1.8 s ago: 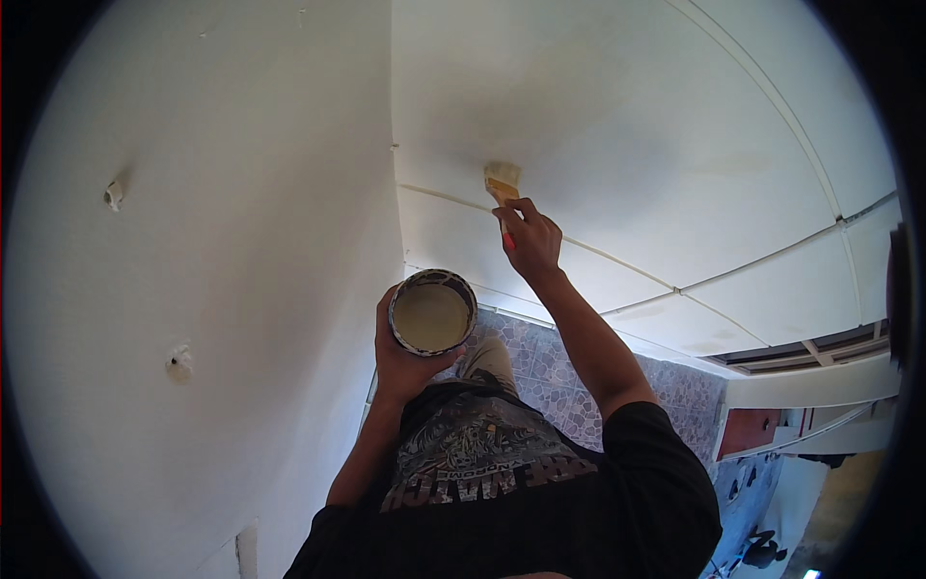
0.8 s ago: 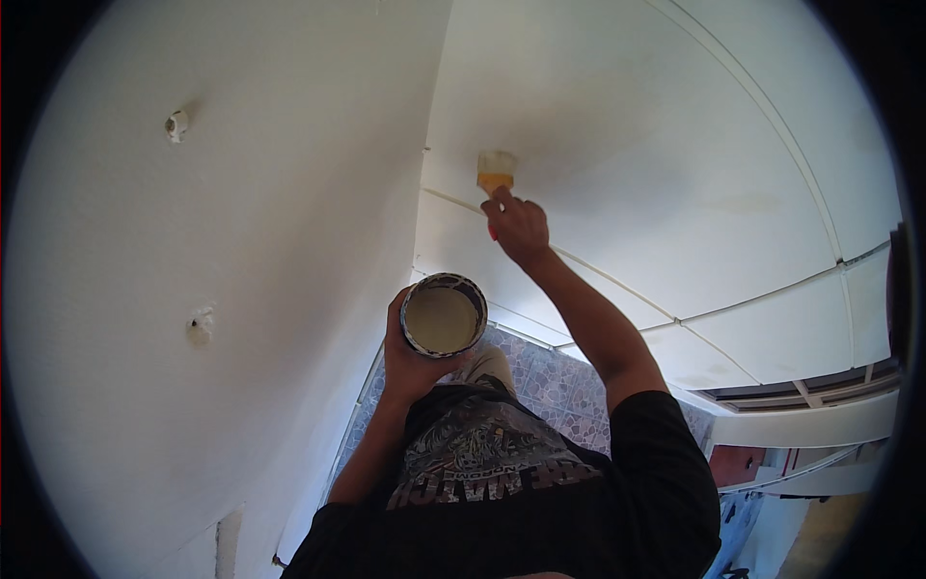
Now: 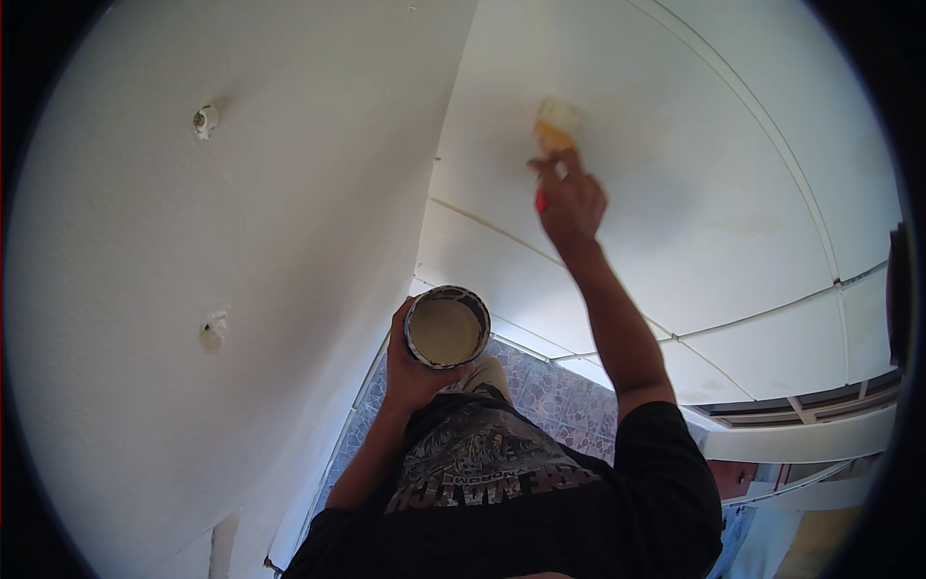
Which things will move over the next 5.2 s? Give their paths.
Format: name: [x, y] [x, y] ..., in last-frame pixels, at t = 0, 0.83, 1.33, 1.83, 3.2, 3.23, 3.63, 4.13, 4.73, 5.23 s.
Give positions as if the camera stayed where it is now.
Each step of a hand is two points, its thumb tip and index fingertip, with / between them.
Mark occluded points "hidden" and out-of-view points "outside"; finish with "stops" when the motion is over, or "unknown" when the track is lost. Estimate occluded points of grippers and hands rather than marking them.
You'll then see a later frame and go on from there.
paintbrush with red-tipped wooden handle: [551, 152] [654, 106] [516, 234] [659, 138] [545, 231] [557, 227] [739, 224] [561, 226] [626, 207] [616, 210]
left hand: [471, 366]/[419, 298] [466, 370]/[418, 303] [464, 371]/[417, 298] [462, 369]/[417, 294] [462, 361]/[424, 293] [461, 360]/[424, 293] [467, 351]/[434, 286] [473, 363]/[440, 284] unknown
right hand: [544, 178]/[533, 167] [644, 123]/[634, 101] [507, 249]/[503, 242] [637, 166]/[631, 138] [549, 247]/[542, 235] [554, 245]/[547, 233] [722, 227]/[728, 221] [556, 237]/[558, 231] [610, 223]/[613, 206] [615, 219]/[613, 213]

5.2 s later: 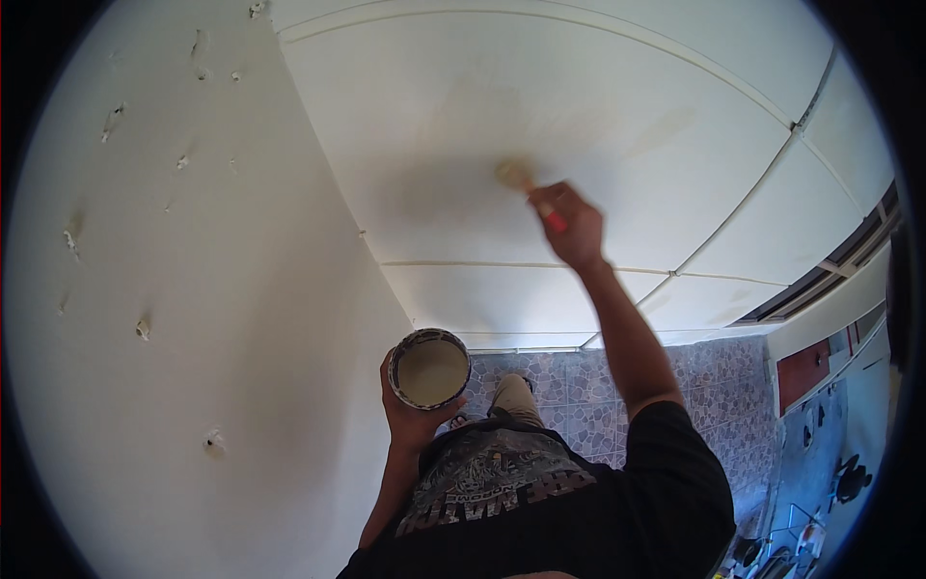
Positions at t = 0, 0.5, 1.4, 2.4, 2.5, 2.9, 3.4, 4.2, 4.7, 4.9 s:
open can of cream paint: [430, 369] [430, 366] [423, 368] [416, 367] [418, 369] [409, 372] [419, 366] [413, 371] stops
paintbrush with red-tipped wooden handle: [531, 194] [528, 174] [542, 186] [497, 207] [464, 245] [550, 129] [448, 236] [478, 192] [554, 148] [648, 123]
left hand: [464, 400]/[404, 349] [465, 395]/[409, 349] [461, 396]/[401, 350] [453, 394]/[393, 351] [454, 397]/[392, 353] [448, 398]/[384, 358] [457, 394]/[393, 350] [452, 395]/[387, 356] stops
right hand: [535, 203]/[530, 198] [526, 201]/[516, 184] [533, 206]/[529, 194] [494, 227]/[482, 217] [465, 264]/[456, 257] [552, 140]/[547, 131] [454, 256]/[442, 249] [475, 218]/[464, 205] [553, 155]/[552, 146] [630, 131]/[634, 124]

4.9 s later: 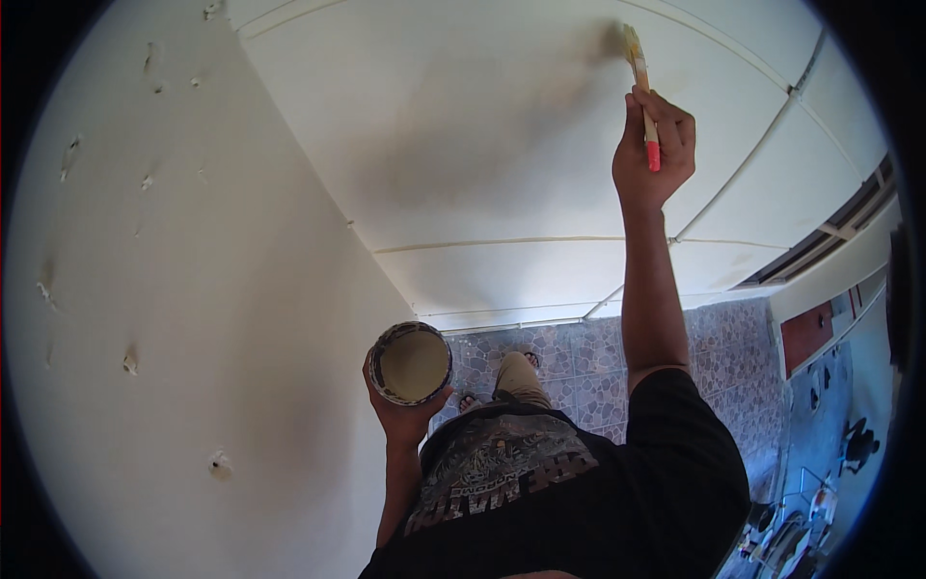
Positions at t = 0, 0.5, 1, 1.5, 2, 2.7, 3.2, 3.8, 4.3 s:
paintbrush with red-tipped wooden handle: [642, 90] [495, 227] [621, 150] [532, 194] [570, 167] [676, 137] [608, 152] [596, 145] [512, 213]
right hand: [624, 98]/[627, 91] [497, 240]/[489, 232] [610, 165]/[610, 155] [531, 204]/[531, 198] [558, 194]/[557, 173] [673, 145]/[679, 142] [594, 165]/[605, 173] [597, 159]/[599, 149] [509, 230]/[509, 227]

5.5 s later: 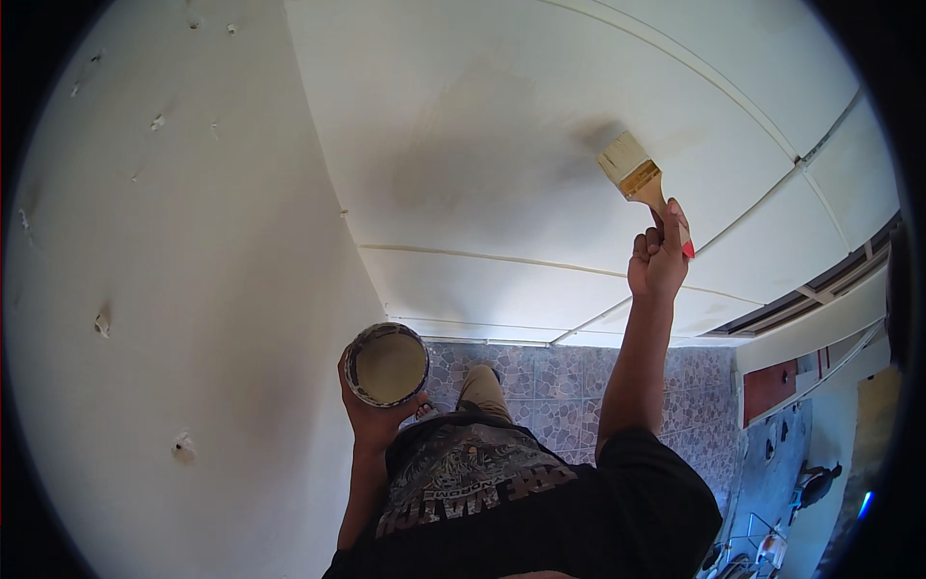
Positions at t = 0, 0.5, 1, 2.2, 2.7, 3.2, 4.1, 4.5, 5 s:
open can of cream paint: [386, 365] [384, 363] [387, 368] [397, 368] [394, 373] [393, 371] [394, 377] [390, 388] [394, 378]
paintbrush with red-tipped wooden handle: [648, 193] [503, 231] [635, 159] [484, 184] [477, 132] [435, 209] [425, 185] [411, 186] [474, 170]
left hand: [424, 394]/[363, 345] [421, 392]/[367, 347] [424, 396]/[358, 349] [433, 397]/[368, 349] [431, 398]/[363, 353] [430, 397]/[361, 353] [431, 406]/[361, 357] [428, 413]/[359, 369] [432, 405]/[362, 358]
right hand: [673, 207]/[666, 199] [495, 247]/[494, 241] [626, 176]/[630, 167] [479, 210]/[467, 199] [479, 143]/[475, 138] [438, 234]/[426, 228] [426, 209]/[414, 205] [416, 195]/[409, 191] [474, 190]/[464, 184]

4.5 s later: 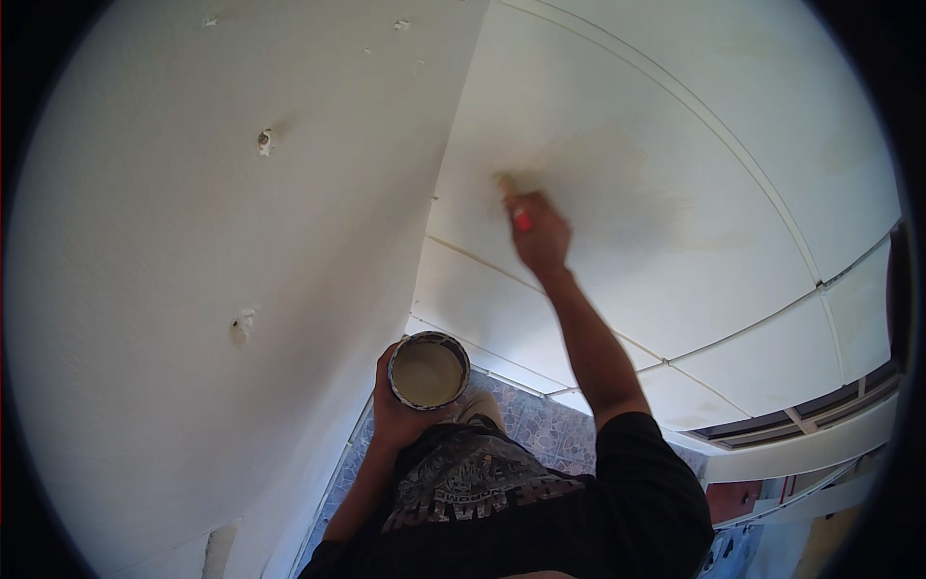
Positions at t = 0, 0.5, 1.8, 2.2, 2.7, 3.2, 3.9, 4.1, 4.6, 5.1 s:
open can of cream paint: [428, 371] [437, 362] [433, 360] [436, 359] [440, 358] [442, 354] [442, 358] [440, 365] stops
paintbrush with red-tipped wooden handle: [512, 200] [571, 209] [652, 222] [630, 248] [685, 245] [570, 288] [618, 221] [509, 263] [662, 179] [483, 254]
right hand: [513, 210]/[509, 204] [564, 225]/[558, 218] [648, 231]/[651, 225] [617, 265]/[617, 254] [679, 254]/[680, 246] [567, 301]/[565, 294] [608, 242]/[607, 229] [503, 281]/[497, 272] [654, 188]/[654, 174] [477, 268]/[471, 263]

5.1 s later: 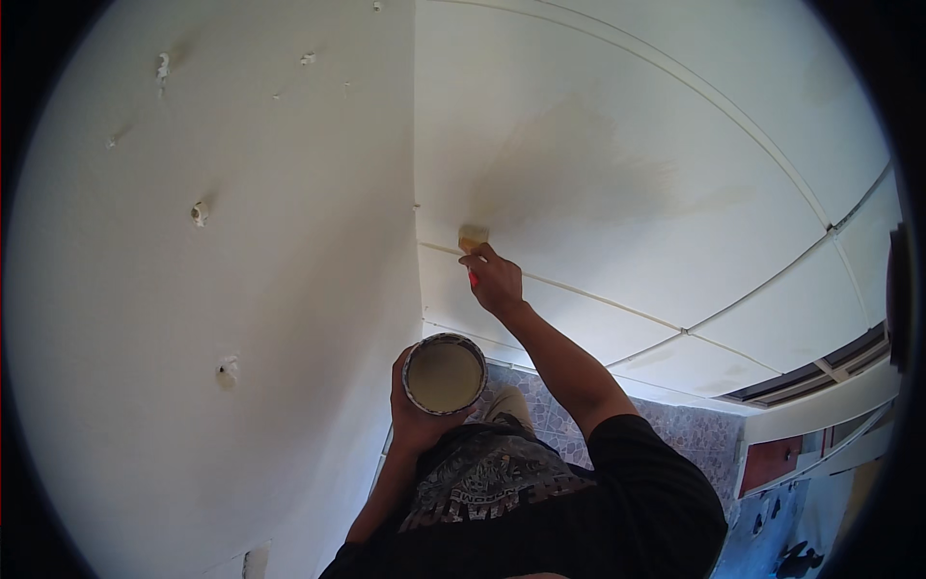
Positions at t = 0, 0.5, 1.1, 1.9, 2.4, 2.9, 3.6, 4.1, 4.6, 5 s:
open can of cream paint: [436, 374] [436, 376] [431, 384] [447, 393] [538, 443] [562, 475] [575, 471] [590, 479] [588, 483] [585, 474]
paintbrush with red-tipped wooden handle: [473, 253] [599, 116] [467, 269] [528, 346] [614, 444] [609, 454] [612, 448] [622, 458] [622, 457] [630, 459]
right hand: [469, 268]/[462, 264] [587, 141]/[580, 123] [461, 281]/[461, 274] [527, 339]/[527, 337] [615, 441]/[615, 438] [613, 452]/[611, 450] [618, 444]/[616, 441] [628, 456]/[626, 452] [629, 454]/[625, 451] [636, 458]/[633, 453]

